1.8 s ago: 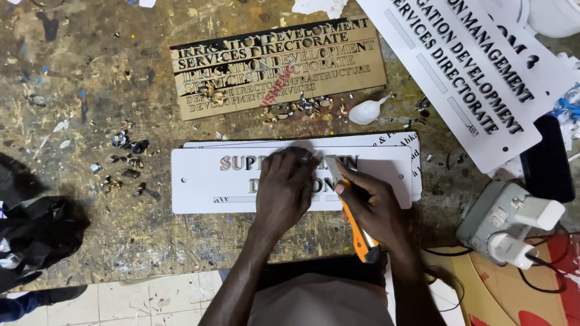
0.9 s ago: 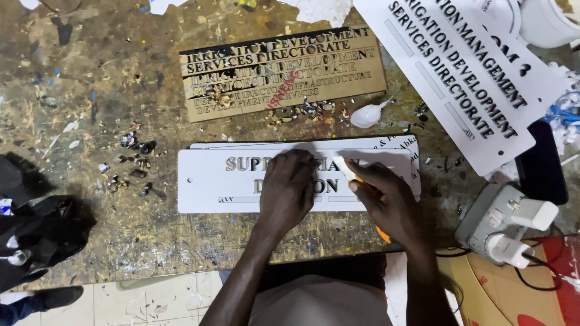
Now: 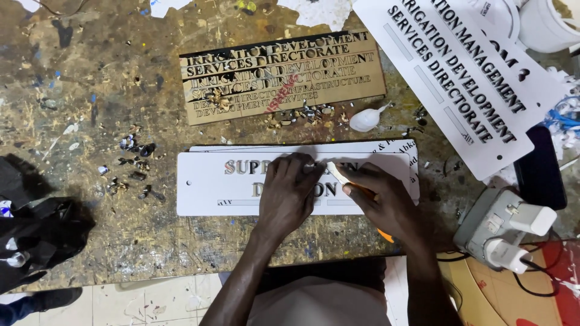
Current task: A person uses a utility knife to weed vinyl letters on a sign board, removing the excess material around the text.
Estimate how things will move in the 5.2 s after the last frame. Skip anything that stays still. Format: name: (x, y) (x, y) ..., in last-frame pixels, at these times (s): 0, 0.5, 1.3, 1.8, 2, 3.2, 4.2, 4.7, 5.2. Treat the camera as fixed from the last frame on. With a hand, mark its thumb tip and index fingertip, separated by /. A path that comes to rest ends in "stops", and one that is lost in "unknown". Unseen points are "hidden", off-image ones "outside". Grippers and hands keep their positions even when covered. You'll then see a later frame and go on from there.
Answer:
orange utility knife: (364, 199) (368, 204) (372, 204) (352, 221) (349, 222) (347, 224) (344, 224) (345, 222) (349, 221)
left hand: (313, 184)/(324, 169) (313, 187)/(326, 178) (298, 166)/(306, 164) (277, 121)/(278, 121) (272, 125)/(274, 124) (289, 140)/(290, 124) (311, 194)/(322, 174) (310, 192)/(322, 175) (304, 188)/(312, 172)
right hand: (346, 187)/(336, 166) (352, 196)/(340, 170) (360, 189)/(353, 162) (339, 199)/(339, 173) (340, 199)/(340, 174) (336, 200)/(337, 173) (334, 198)/(335, 173) (333, 199)/(334, 176) (338, 195)/(337, 174)

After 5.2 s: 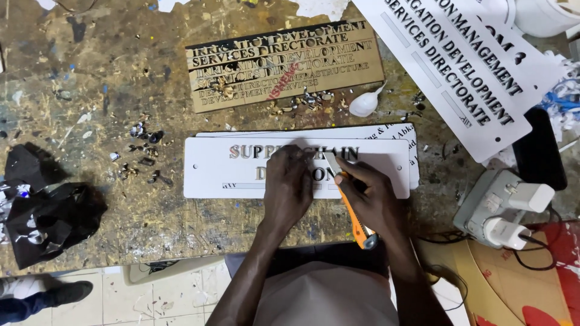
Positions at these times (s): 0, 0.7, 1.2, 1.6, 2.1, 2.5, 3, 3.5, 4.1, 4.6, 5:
orange utility knife: (350, 201) (350, 203) (349, 205) (350, 203) (349, 201) (350, 203) (348, 202) (348, 202) (357, 169) (342, 140) (343, 132)
left hand: (306, 170)/(313, 155) (314, 173)/(324, 158) (310, 175)/(321, 161) (307, 170)/(314, 157) (308, 171)/(315, 156) (315, 175)/(321, 156) (314, 173)/(320, 156) (311, 174)/(319, 160) (312, 133)/(309, 132) (311, 107)/(314, 96) (307, 116)/(314, 92)
right hand: (339, 177)/(338, 156) (338, 176)/(336, 154) (337, 184)/(333, 159) (339, 177)/(337, 155) (336, 176)/(333, 153) (336, 175)/(332, 152) (334, 177)/(329, 154) (334, 181)/(328, 156) (345, 167)/(336, 144) (348, 134)/(329, 114) (369, 146)/(355, 127)

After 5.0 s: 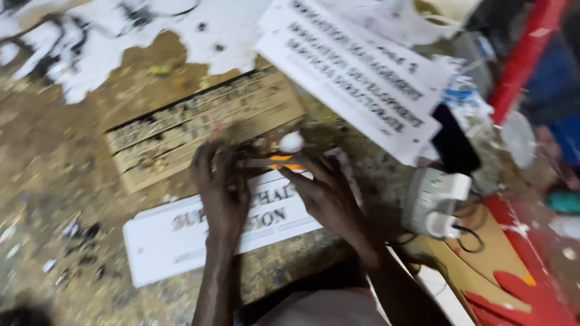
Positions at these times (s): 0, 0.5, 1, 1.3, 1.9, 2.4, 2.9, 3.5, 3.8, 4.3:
orange utility knife: (285, 163) (274, 152) (274, 152) (274, 152) (274, 152) (274, 152) (274, 152) (291, 154) (300, 162) (311, 212)
black smartphone: (455, 140) (455, 140) (435, 132) (447, 135) (444, 190) (327, 168) (337, 162) (364, 162) stops
left hand: (234, 171)/(233, 150) (372, 167)/(379, 156) (392, 159)/(399, 138) (394, 158)/(403, 140) (355, 172)/(359, 192) (308, 184)/(315, 166) (198, 221)/(202, 213) (210, 224)/(214, 218) (239, 225)/(242, 217) (259, 214)/(254, 204)
right hand: (299, 183)/(279, 172) (445, 163)/(452, 130) (421, 160)/(456, 118) (435, 160)/(477, 113) (440, 235)/(475, 193) (319, 199)/(344, 159) (311, 178)/(316, 155) (298, 169)/(279, 155) (291, 181)/(281, 160) (301, 231)/(292, 206)

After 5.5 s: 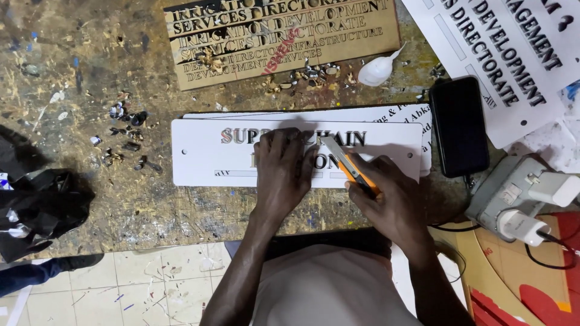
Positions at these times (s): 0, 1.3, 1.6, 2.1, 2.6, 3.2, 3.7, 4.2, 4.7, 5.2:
orange utility knife: (353, 171) (354, 171) (354, 171) (353, 171) (358, 174) (367, 152) (365, 156) (350, 185) stops
left hand: (315, 150)/(310, 138) (311, 155)/(314, 141) (312, 159)/(319, 141) (314, 160)/(318, 144) (307, 158)/(316, 151) (302, 108)/(298, 101) (285, 100)/(290, 99) (298, 157)/(303, 148) stops
right hand: (350, 186)/(348, 155) (352, 185)/(348, 151) (351, 185)/(348, 152) (352, 188)/(344, 157) (356, 190)/(349, 160) (360, 171)/(360, 133) (354, 171)/(357, 133) (344, 185)/(342, 153) stops

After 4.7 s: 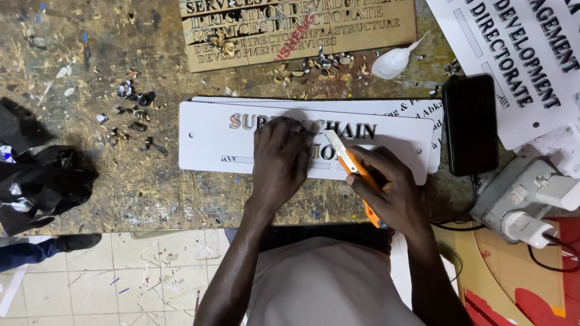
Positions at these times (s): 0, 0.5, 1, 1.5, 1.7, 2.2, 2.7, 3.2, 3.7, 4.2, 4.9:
left hand: (305, 145)/(311, 138) (306, 146)/(313, 138) (306, 146)/(316, 136) (307, 148)/(324, 136) (308, 151)/(322, 137) (304, 148)/(315, 135) (308, 150)/(326, 136) (303, 146)/(313, 135) (306, 150)/(316, 140) (306, 149)/(316, 139) (307, 147)/(318, 133)

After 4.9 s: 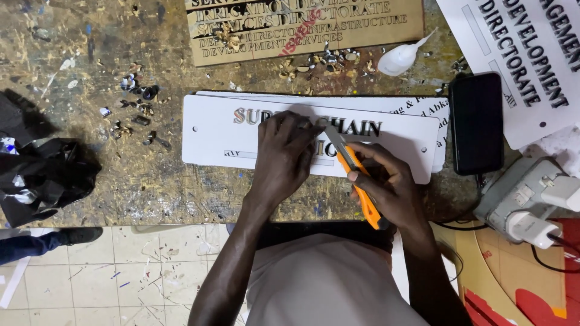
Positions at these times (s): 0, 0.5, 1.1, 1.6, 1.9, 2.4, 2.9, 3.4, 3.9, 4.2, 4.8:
orange utility knife: (356, 177) (358, 173) (374, 143) (375, 143) (376, 143) (369, 161) (359, 189) stops
left hand: (310, 144)/(322, 131) (311, 134)/(325, 122) (316, 121)/(324, 117) (336, 118)/(343, 115) (319, 79)/(322, 75) (295, 130)/(302, 124) (311, 154)/(315, 147) (312, 154)/(316, 147) (311, 153)/(316, 146) (312, 161)/(322, 151) (309, 162)/(321, 155)
right hand: (351, 176)/(348, 146) (354, 174)/(353, 143) (371, 142)/(377, 111) (373, 142)/(380, 111) (374, 142)/(381, 112) (366, 158)/(368, 125) (353, 182)/(348, 156) (354, 182)/(349, 157) (353, 184)/(348, 157) (353, 184)/(348, 155) (354, 189)/(347, 161)

